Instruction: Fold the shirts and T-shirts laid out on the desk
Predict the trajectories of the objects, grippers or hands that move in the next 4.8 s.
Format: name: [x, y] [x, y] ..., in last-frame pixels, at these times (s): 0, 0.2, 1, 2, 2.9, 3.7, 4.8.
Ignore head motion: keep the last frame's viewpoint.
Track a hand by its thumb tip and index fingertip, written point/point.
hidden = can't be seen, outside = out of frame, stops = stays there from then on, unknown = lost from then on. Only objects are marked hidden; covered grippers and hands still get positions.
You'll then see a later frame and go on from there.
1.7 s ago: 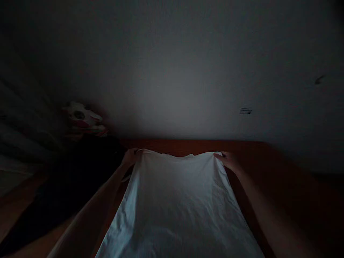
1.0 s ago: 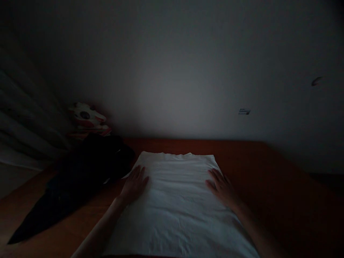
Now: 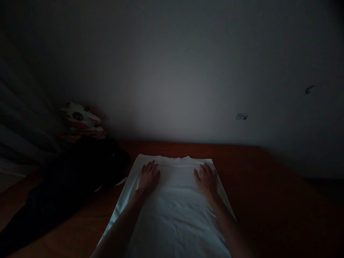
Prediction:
white T-shirt: [175, 201] [175, 201] [183, 192] [179, 190] [204, 193] [258, 195] [273, 194]
left hand: [158, 172]/[158, 166] [156, 189]/[158, 179] [157, 200]/[158, 184] unknown
right hand: [196, 171]/[199, 166] [199, 179]/[197, 178] [208, 193]/[205, 184] [176, 193]/[172, 175] [184, 177]/[192, 167] [227, 176]/[234, 169] [229, 176]/[225, 174]

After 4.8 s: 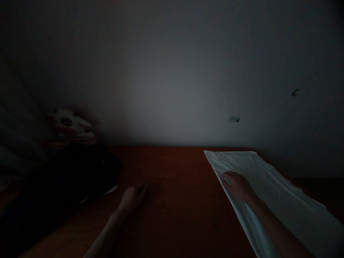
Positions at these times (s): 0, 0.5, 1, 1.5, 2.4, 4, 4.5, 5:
black T-shirt with red logo and white trim: [92, 171] [92, 171] [92, 171] [84, 176] [157, 199] [166, 208] [165, 210] [173, 204]
left hand: [147, 186]/[147, 192] [150, 191]/[152, 184] [136, 190]/[137, 177] [66, 170]/[63, 171] [152, 189]/[153, 180] [129, 183]/[132, 188] [145, 208]/[151, 201] [138, 193]/[142, 192]
right hand: [225, 181]/[221, 179] [184, 194]/[186, 184] [187, 195]/[187, 187] [188, 194]/[187, 187] [187, 195]/[193, 178] [176, 180]/[176, 183] [153, 172]/[159, 182] [191, 161]/[188, 167]

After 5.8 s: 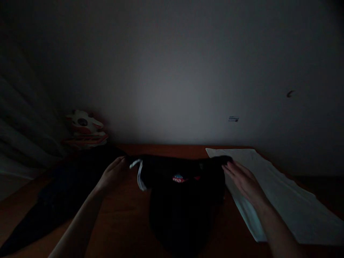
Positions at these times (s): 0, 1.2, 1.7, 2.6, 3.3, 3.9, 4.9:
black T-shirt with red logo and white trim: [183, 195] [181, 187] [178, 186] [174, 187] [172, 197] [172, 202] [169, 204]
left hand: [123, 160]/[126, 155] [177, 226]/[176, 206] [170, 197]/[171, 199] unknown
right hand: [230, 164]/[225, 163] [199, 194]/[200, 200] [170, 225]/[166, 210] [225, 191]/[221, 189] [203, 174]/[210, 173] [211, 174]/[217, 181] [211, 183]/[212, 182]

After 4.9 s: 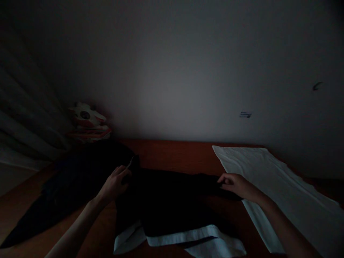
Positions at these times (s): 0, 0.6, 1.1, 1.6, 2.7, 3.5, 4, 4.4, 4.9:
black T-shirt with red logo and white trim: [172, 204] [170, 188] [170, 189] [170, 190] [176, 186] [177, 181] [178, 202] [175, 197] [175, 197]
left hand: [124, 183]/[131, 177] [148, 145]/[145, 136] [161, 181]/[156, 169] [137, 236]/[145, 214] [126, 181]/[129, 176] [112, 181]/[111, 180] [106, 196]/[108, 192] unknown
right hand: [219, 184]/[219, 183] [202, 152]/[202, 141] [201, 180]/[205, 171] [220, 227]/[218, 210] [239, 201]/[230, 189] [259, 191]/[256, 193] [253, 213]/[248, 211] [233, 192]/[238, 203] [215, 162]/[218, 164]

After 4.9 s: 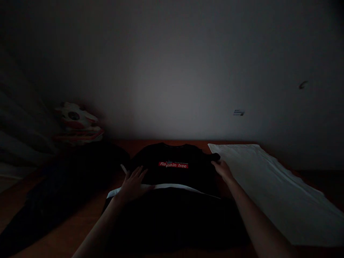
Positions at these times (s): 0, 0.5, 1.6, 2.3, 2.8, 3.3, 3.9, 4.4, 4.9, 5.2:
left hand: [151, 185]/[148, 170] [131, 170]/[125, 171] [133, 159]/[128, 151] [156, 164]/[151, 156] [128, 166]/[121, 167] [138, 169]/[139, 164] [145, 179]/[151, 173] [143, 181]/[152, 174] [148, 182]/[153, 177] [154, 176]/[154, 176]

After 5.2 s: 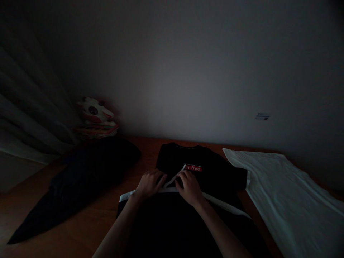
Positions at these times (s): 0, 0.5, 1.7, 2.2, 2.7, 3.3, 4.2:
left hand: [166, 177]/[166, 177] [170, 159]/[168, 152] [174, 174]/[177, 168] [173, 173]/[175, 171] [174, 174]/[175, 173] [174, 174]/[175, 171] [192, 160]/[191, 158]
right hand: [177, 180]/[176, 178] [170, 196]/[173, 196] [174, 193]/[176, 202] [240, 172]/[242, 179] [226, 167]/[228, 163] [217, 195]/[210, 180] [218, 191]/[218, 193]

